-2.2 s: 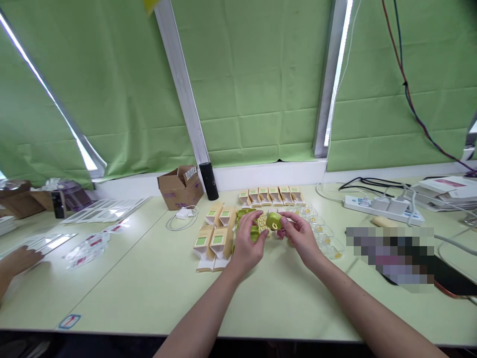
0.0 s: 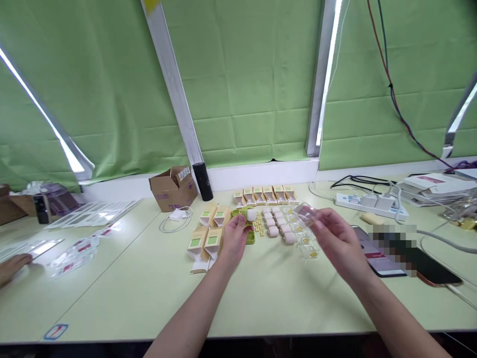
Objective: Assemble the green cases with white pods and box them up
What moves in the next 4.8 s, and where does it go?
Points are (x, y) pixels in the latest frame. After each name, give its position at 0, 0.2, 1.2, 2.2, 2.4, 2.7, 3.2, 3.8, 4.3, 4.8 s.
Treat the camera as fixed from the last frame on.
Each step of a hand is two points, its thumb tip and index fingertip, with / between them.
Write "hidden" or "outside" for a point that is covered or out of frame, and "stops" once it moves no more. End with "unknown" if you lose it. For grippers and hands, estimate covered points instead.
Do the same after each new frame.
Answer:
green case with white pod: (247, 214) (243, 212) (240, 212) (241, 212) (243, 213) (248, 216) (250, 216) (252, 216) (256, 216) (257, 215)
clear plastic case shell: (304, 214) (273, 214) (267, 217) (261, 223) (258, 225) (259, 224) stops
left hand: (244, 214)/(248, 217) (239, 212)/(244, 213) (236, 212)/(242, 214) (238, 212)/(242, 215) (240, 213)/(243, 217) (247, 215)/(247, 217) (250, 217)/(249, 217) (253, 218)/(251, 217) (254, 220)/(249, 210) (257, 220)/(252, 210)
right hand: (315, 221)/(315, 221) (279, 214)/(281, 213) (270, 214)/(269, 208) (258, 221)/(260, 215) (261, 219)/(259, 217) (261, 220)/(261, 217) (258, 222)/(262, 218) (259, 223)/(262, 218) (261, 222)/(265, 215) (259, 222)/(265, 207)

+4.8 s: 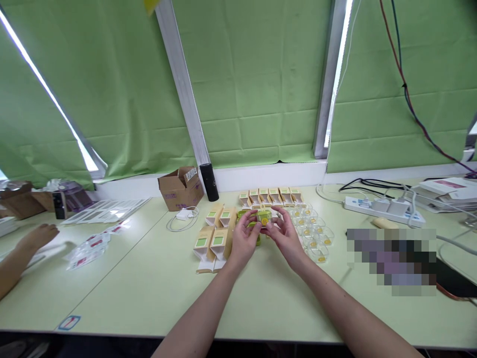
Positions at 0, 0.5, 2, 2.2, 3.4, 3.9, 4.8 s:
green case with white pod: (264, 216) (263, 216) (263, 222) (262, 222) (274, 247) stops
clear plastic case shell: (265, 222) (264, 222) (266, 224) (265, 223) (276, 254) stops
left hand: (264, 222)/(258, 211) (262, 221)/(258, 211) (271, 234)/(262, 215) (268, 232)/(257, 215) (280, 248)/(276, 233) (250, 211)/(251, 207) (252, 204)/(249, 204)
right hand: (266, 223)/(272, 209) (266, 222)/(266, 210) (281, 216)/(278, 209) (288, 212)/(282, 205) (302, 208)/(291, 209) stops

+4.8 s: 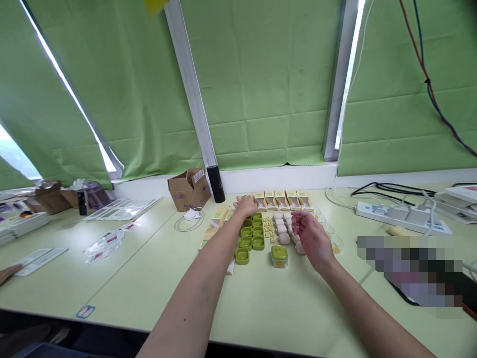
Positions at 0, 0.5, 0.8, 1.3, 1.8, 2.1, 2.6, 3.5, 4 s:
small tan box with green label: (249, 198) (262, 191) (281, 217) (282, 213) (287, 214) (285, 219) (276, 231) (266, 217) (269, 220)
left hand: (258, 207)/(255, 207) (271, 227)/(271, 203) (286, 269)/(292, 237) (286, 267)/(296, 244) (278, 230)/(270, 209) (272, 233)/(269, 213) (258, 236)/(268, 237) (265, 227)/(258, 209) (267, 229)/(263, 214)
right hand: (307, 215)/(295, 215) (290, 217)/(287, 213) (290, 218)/(287, 214) (285, 226)/(287, 212) (291, 225)/(289, 210) (283, 231)/(285, 210) (288, 234)/(292, 206) (281, 239)/(278, 216) (283, 241)/(276, 222)

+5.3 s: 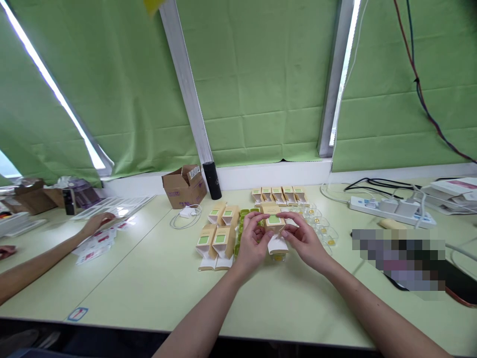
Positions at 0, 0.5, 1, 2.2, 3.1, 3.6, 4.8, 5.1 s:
small tan box with green label: (274, 219) (278, 220) (273, 217) (272, 215) (272, 215) (271, 214) (254, 211) (258, 227)
left hand: (274, 231)/(271, 217) (279, 248)/(271, 211) (274, 236)/(268, 211) (271, 230)/(266, 215) (273, 230)/(267, 218) (268, 228)/(265, 216) (255, 218)/(245, 206) (254, 238)/(248, 219)
right hand: (281, 230)/(278, 217) (283, 226)/(281, 214) (284, 227)/(279, 215) (280, 233)/(276, 220) (281, 230)/(277, 221) (281, 230)/(275, 218) (280, 248)/(274, 232) (279, 253)/(274, 240)

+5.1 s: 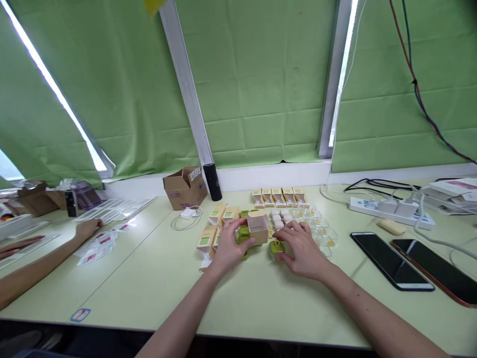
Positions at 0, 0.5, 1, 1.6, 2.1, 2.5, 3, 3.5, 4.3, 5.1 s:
green case with white pod: (277, 247) (280, 236) (294, 221) (293, 219) (286, 223) (288, 221) (286, 224) (280, 233) (272, 245) (273, 247)
clear plastic case shell: (277, 255) (279, 243) (290, 227) (289, 224) (280, 228) (284, 226) (282, 229) (276, 239) hidden hidden
small tan box with green label: (258, 229) (260, 240) (274, 249) (274, 251) (279, 252) (279, 252) (276, 252) stops
left hand: (254, 239)/(249, 221) (256, 250)/(253, 232) (269, 263)/(265, 241) (265, 240)/(273, 234) (269, 235)/(272, 225) (259, 240)/(272, 223) stops
right hand: (279, 254)/(274, 241) (281, 244)/(276, 231) (291, 227)/(292, 214) (293, 225)/(296, 210) (287, 231)/(289, 217) (288, 227)/(289, 215) (286, 230)/(286, 221) (281, 241)/(279, 231) (277, 240)/(275, 244) (275, 238)/(270, 242)

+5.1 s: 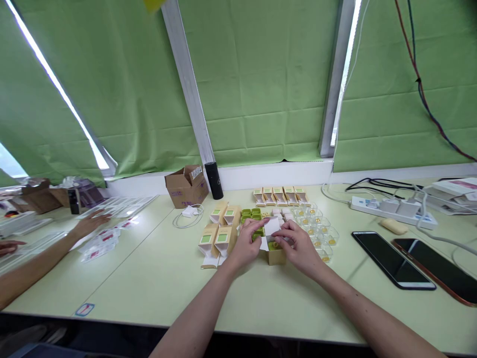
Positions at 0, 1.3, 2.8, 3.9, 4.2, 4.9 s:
left hand: (259, 238)/(270, 219) (268, 239)/(268, 225) (269, 239)/(267, 230) (271, 250)/(273, 245) (270, 250)/(273, 248) (270, 252)/(271, 252)
right hand: (276, 236)/(271, 240) (284, 234)/(289, 223) (277, 239)/(281, 227) (282, 244)/(284, 243) (282, 245)/(284, 246) (280, 246)/(284, 250)

